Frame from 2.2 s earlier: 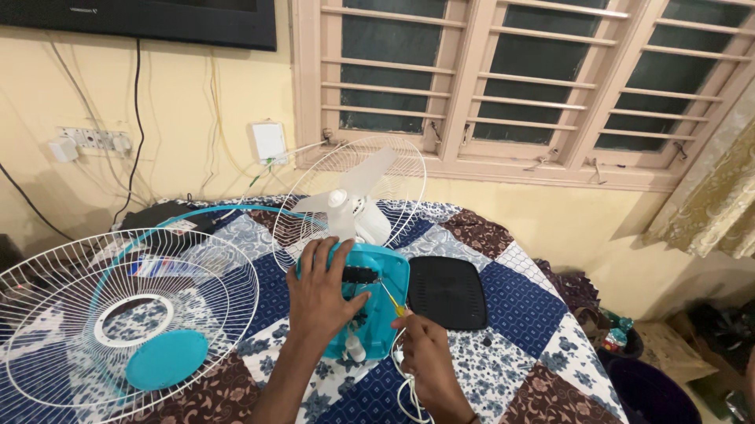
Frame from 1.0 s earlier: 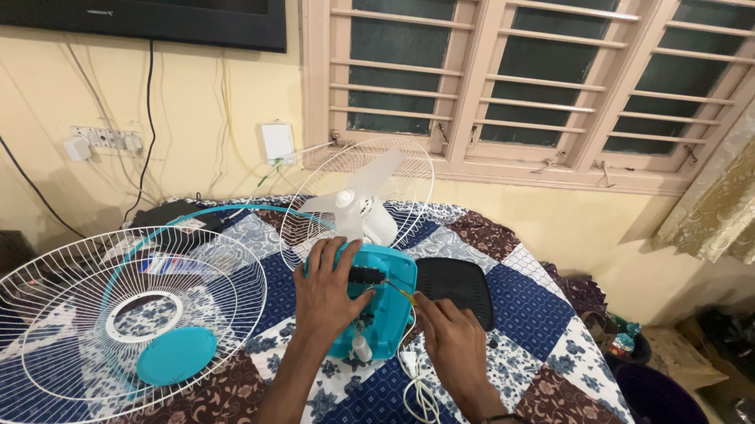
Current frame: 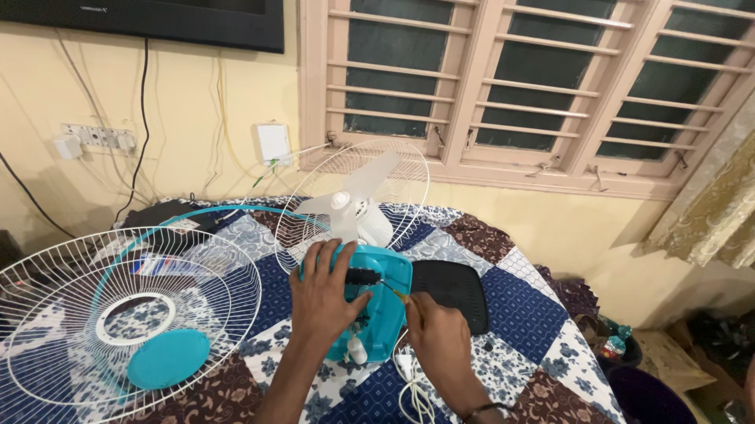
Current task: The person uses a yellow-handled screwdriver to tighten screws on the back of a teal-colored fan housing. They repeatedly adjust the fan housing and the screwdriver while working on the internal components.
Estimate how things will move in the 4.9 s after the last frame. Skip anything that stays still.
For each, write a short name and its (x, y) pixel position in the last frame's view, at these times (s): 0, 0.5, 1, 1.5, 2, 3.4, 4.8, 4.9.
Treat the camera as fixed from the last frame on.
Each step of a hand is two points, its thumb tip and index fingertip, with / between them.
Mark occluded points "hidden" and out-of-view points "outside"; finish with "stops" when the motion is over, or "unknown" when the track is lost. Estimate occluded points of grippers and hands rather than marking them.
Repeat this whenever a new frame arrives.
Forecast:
yellow-handled screwdriver: (407, 300) (411, 314) (409, 303) (409, 299) (406, 291) (415, 314) (408, 298) (407, 297)
left hand: (368, 296)/(353, 242) (368, 294)/(354, 243) (366, 293)/(354, 241) (365, 295)/(353, 242) (369, 293)/(353, 243) (375, 279)/(351, 248) stops
right hand: (409, 303)/(409, 302) (422, 317)/(408, 324) (419, 324)/(415, 301) (429, 321)/(411, 293) (420, 312)/(408, 285) (420, 320)/(418, 314) (418, 316)/(412, 293) (420, 317)/(412, 293)

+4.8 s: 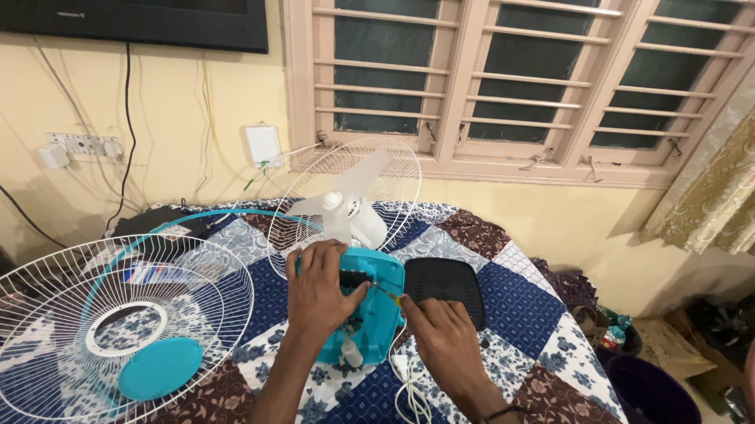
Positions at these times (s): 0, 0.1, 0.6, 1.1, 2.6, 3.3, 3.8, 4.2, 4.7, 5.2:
right hand: (410, 320)/(404, 296) (412, 320)/(404, 296) (399, 313)/(402, 298) (399, 305)/(402, 307) (405, 317)/(406, 297) (404, 317)/(404, 295) (403, 314)/(407, 297) (401, 315)/(404, 300) (399, 311)/(405, 301) (398, 308)/(400, 315)

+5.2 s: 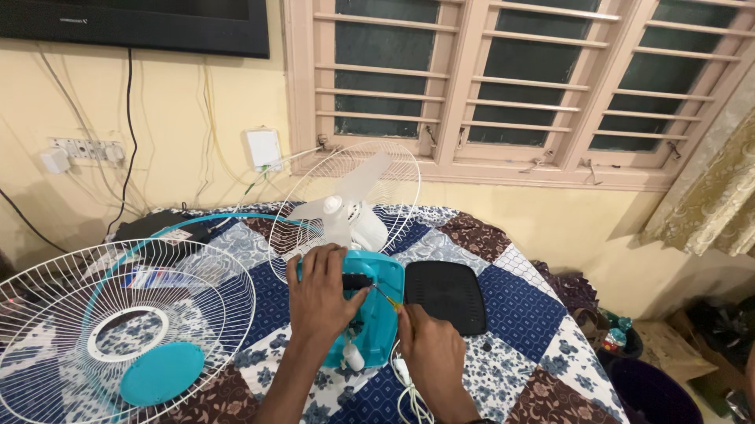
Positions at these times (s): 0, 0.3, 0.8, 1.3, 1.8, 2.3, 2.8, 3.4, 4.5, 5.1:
yellow-handled screwdriver: (398, 306) (398, 307) (401, 318) (409, 309) (398, 302) (401, 304) (401, 307) (394, 312) (392, 305) (405, 322)
right hand: (401, 311)/(403, 318) (404, 309)/(402, 322) (410, 319)/(394, 333) (412, 324)/(415, 299) (407, 326)/(401, 302) (408, 322)/(406, 299) (404, 321)/(405, 299) (395, 326)/(401, 309) (395, 313)/(400, 315) (414, 319)/(396, 326)

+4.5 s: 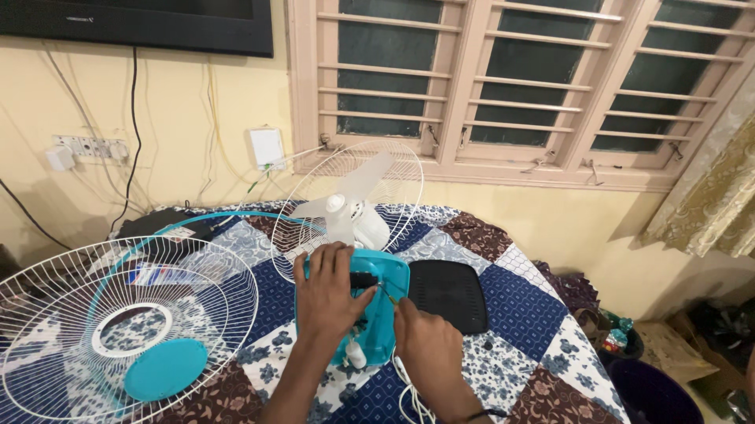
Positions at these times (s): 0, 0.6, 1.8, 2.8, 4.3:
yellow-handled screwdriver: (395, 304) (408, 321) (401, 310) (397, 312) (398, 305)
left hand: (374, 291)/(349, 251) (374, 291)/(350, 252) (373, 291)/(348, 252) (347, 291)/(350, 249) (345, 290)/(349, 250)
right hand: (398, 312)/(403, 314) (416, 318)/(399, 325) (403, 321)/(404, 304) (399, 316)/(397, 310) (405, 324)/(404, 303)

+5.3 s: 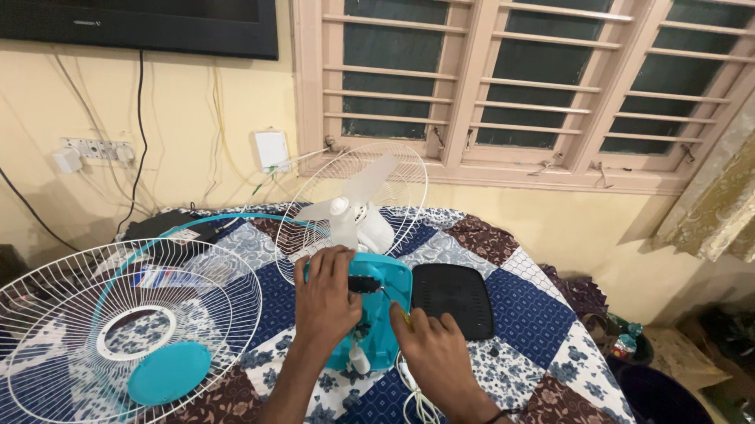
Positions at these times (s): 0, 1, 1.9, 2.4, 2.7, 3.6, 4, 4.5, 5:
yellow-handled screwdriver: (403, 314) (403, 313) (400, 305) (396, 303) (397, 306) (416, 333) (449, 355) (473, 356) (484, 376)
left hand: (348, 292)/(352, 254) (350, 294)/(351, 257) (347, 292)/(350, 255) (347, 291)/(350, 257) (346, 292)/(351, 257) (341, 292)/(353, 257) (346, 295)/(350, 254) (356, 307)/(351, 259) (466, 369)/(472, 351)
right hand: (413, 336)/(398, 305) (405, 313)/(399, 307) (406, 327)/(404, 306) (421, 329)/(401, 302) (415, 333)/(398, 304) (409, 328)/(406, 321) (449, 359)/(448, 352) (467, 360)/(467, 352) (481, 375)/(480, 363)

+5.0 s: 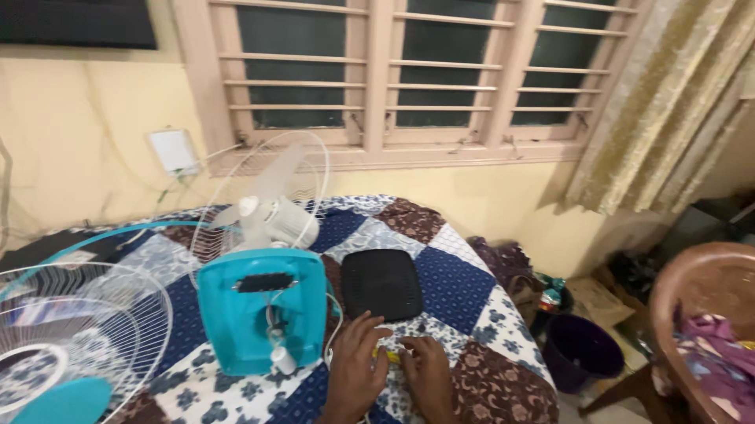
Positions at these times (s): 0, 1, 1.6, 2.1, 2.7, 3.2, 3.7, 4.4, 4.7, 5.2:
white cylindrical capacitor: (283, 360) (283, 360) (283, 360) (283, 357) (282, 353) (280, 349) (279, 313) (283, 301) (285, 304) (286, 308)
left hand: (383, 351)/(387, 333) (401, 355)/(404, 336) (365, 346)/(370, 333) (279, 357)/(279, 340) (290, 357)/(273, 343) (276, 349)/(269, 340) (269, 311)/(267, 317) (269, 295)/(274, 308) (273, 294)/(272, 313) (273, 297)/(270, 319)
right hand: (404, 354)/(403, 341) (439, 361)/(429, 346) (429, 353)/(432, 352) (381, 339)/(382, 329) (328, 332)/(326, 328) (320, 337)/(321, 337) (324, 340)/(312, 331) (305, 319)/(305, 306) (298, 318)/(295, 300) (292, 317)/(295, 294)

